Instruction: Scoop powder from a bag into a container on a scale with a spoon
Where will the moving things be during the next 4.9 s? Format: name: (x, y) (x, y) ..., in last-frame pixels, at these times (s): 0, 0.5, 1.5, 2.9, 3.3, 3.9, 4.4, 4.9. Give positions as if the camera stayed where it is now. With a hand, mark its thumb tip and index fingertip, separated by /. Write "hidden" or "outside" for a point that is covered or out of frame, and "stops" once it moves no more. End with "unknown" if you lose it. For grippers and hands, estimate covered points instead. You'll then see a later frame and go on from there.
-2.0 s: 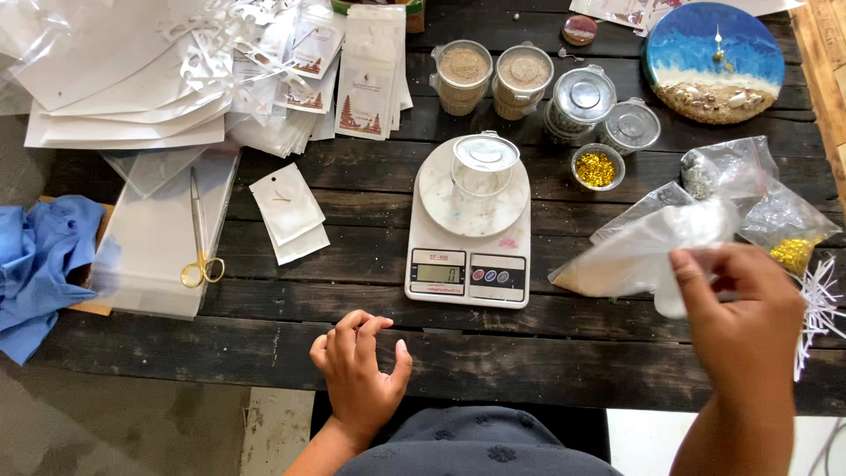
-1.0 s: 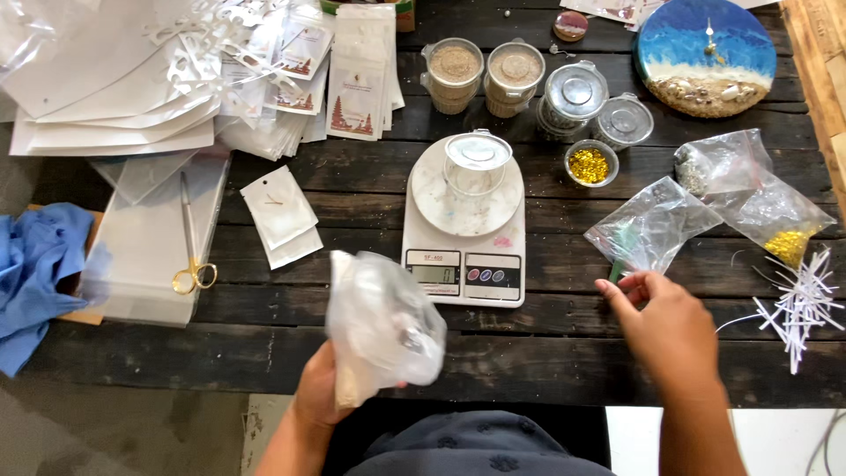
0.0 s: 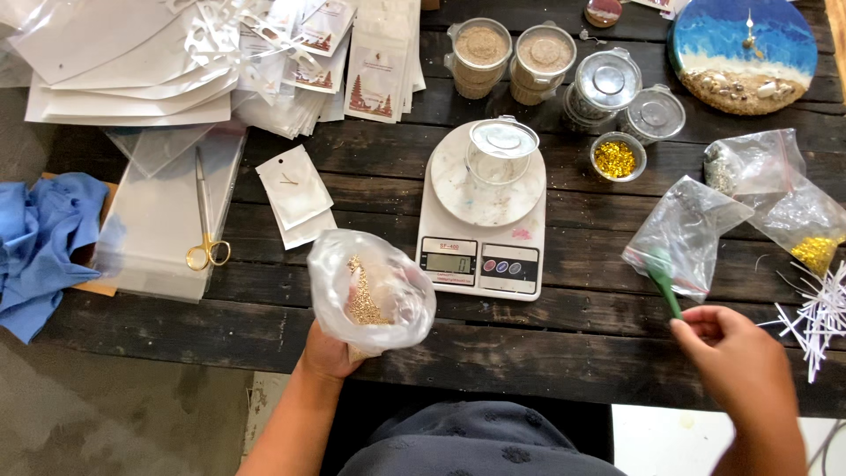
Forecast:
clear plastic bag of tan granules: (369, 294) (392, 316) (391, 323) (356, 242) (364, 245) (374, 234) stops
green plastic spoon: (664, 284) (692, 323) (366, 337) (294, 195) (336, 233) (381, 219) (364, 223) (368, 219)
left hand: (356, 284)/(383, 263) (330, 304)/(384, 250) (354, 304)/(376, 248) (311, 201)/(375, 190) (321, 199)/(373, 194) (329, 195)/(378, 191) (322, 205)/(375, 196) (324, 207)/(381, 195)
right hand: (676, 327)/(680, 328) (741, 333)/(746, 328) (414, 336)/(413, 329) (383, 251)/(373, 236) (407, 255)/(390, 248) (433, 218)/(413, 214) (433, 227)/(409, 220) (440, 228)/(415, 221)

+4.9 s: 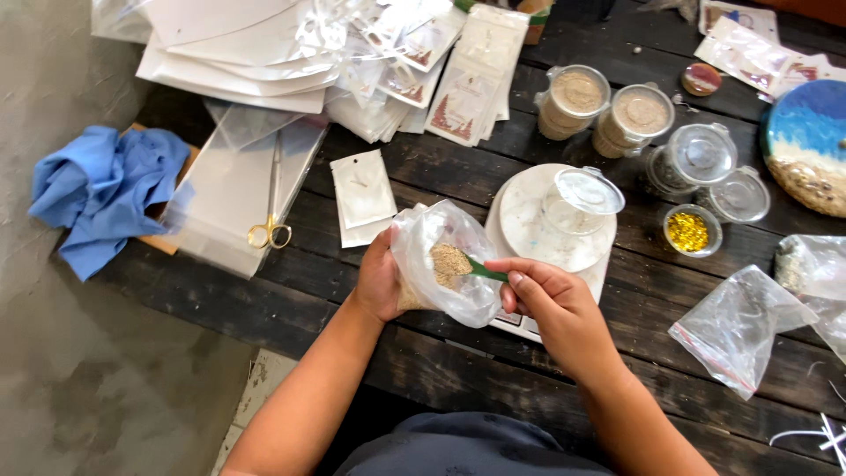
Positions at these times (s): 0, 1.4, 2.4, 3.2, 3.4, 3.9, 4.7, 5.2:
green plastic spoon: (476, 268) (483, 278) (503, 274) (553, 264) (574, 257) (608, 231) (611, 222) (610, 220)
right hand: (514, 275)/(490, 261) (520, 289)/(489, 277) (551, 291)/(519, 276) (601, 285)/(572, 267) (622, 279)/(596, 261) (645, 252)/(630, 226) (641, 237)/(626, 212) (639, 238)/(626, 212)

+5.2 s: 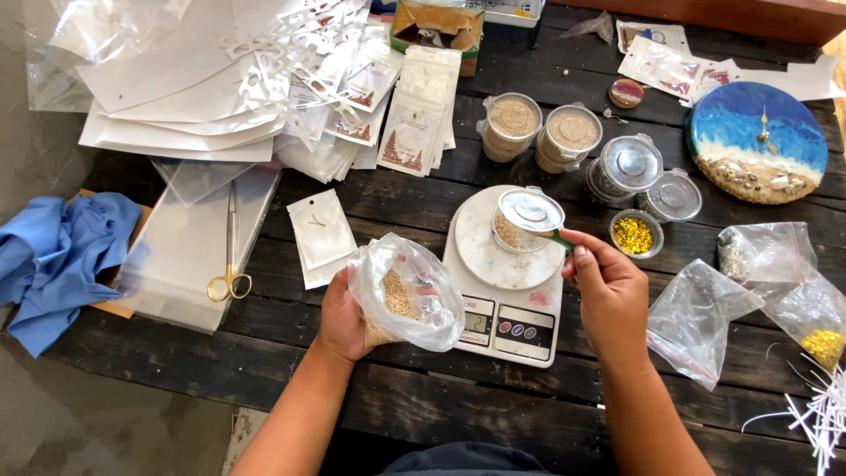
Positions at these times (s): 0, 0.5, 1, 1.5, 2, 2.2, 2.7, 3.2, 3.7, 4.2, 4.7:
green plastic spoon: (555, 237) (551, 238) (545, 234) (521, 276) (434, 306) (429, 311) (431, 304) (435, 298) stops
left hand: (352, 263)/(407, 252) (350, 263)/(407, 250) (349, 263)/(406, 249) (351, 267)/(408, 252) (367, 273)/(416, 258) (368, 273)/(418, 260) (361, 266)/(411, 262) stops
right hand: (582, 250)/(568, 227) (579, 253)/(565, 230) (569, 262)/(557, 239) (557, 316)/(544, 292) (458, 333)/(437, 313) (447, 328)/(424, 320) (457, 307)/(433, 296) (464, 303)/(443, 286) stops

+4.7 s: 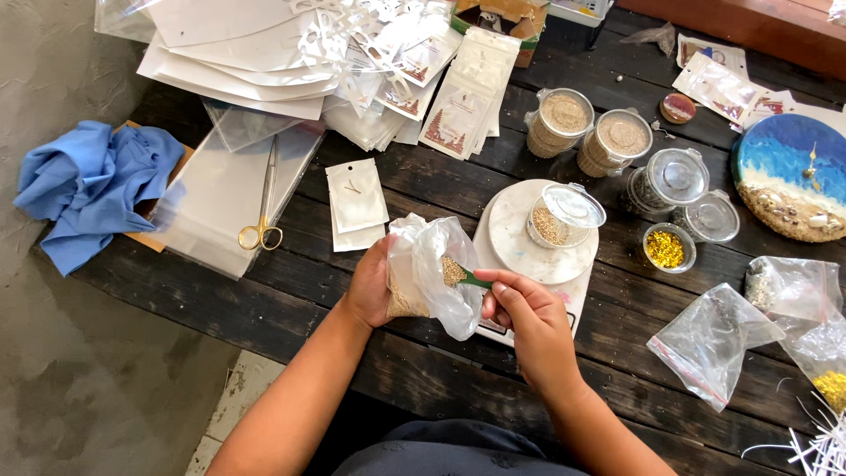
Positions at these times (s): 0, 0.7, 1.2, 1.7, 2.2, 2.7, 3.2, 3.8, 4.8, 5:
green plastic spoon: (469, 278) (471, 279) (509, 267) (590, 246) (591, 237) stops
right hand: (496, 287)/(476, 269) (507, 288)/(484, 278) (551, 285)/(530, 271) (623, 267)/(613, 245) (618, 257)/(610, 234) stops

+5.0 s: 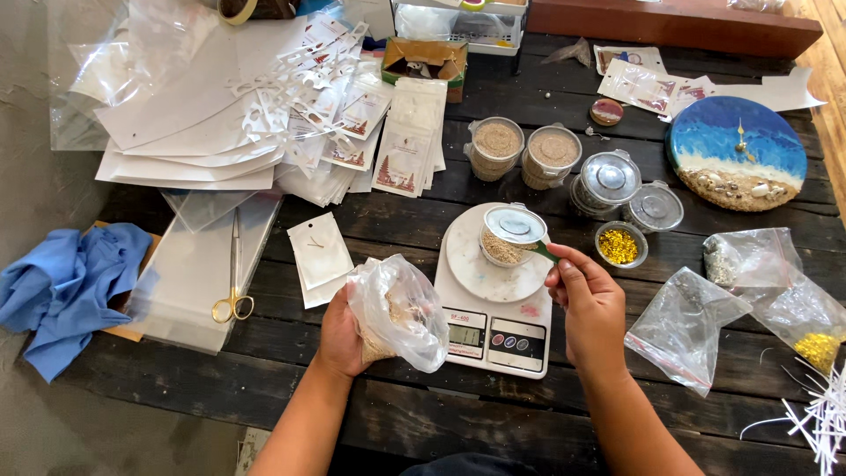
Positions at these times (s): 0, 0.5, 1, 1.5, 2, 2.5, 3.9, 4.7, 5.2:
green plastic spoon: (539, 249) (538, 249) (531, 244) (514, 253) (534, 252) (506, 272) (426, 322) (508, 286) (535, 273)
right hand: (565, 263)/(551, 243) (563, 264)/(550, 244) (556, 268)/(544, 248) (544, 274)/(530, 259) (552, 277)/(537, 258) (540, 310)/(526, 294) (448, 320)/(428, 319) (551, 295)/(531, 285) (577, 288)/(560, 277)

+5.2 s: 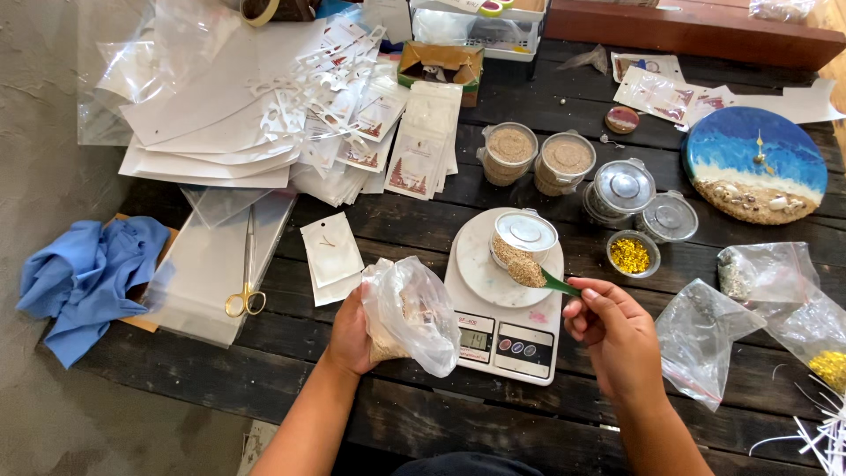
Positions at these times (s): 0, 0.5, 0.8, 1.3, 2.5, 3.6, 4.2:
green plastic spoon: (546, 279) (552, 268) (553, 253) (555, 251) stops
right hand: (588, 295)/(570, 284) (589, 282)/(574, 271) (585, 265)/(571, 251) stops

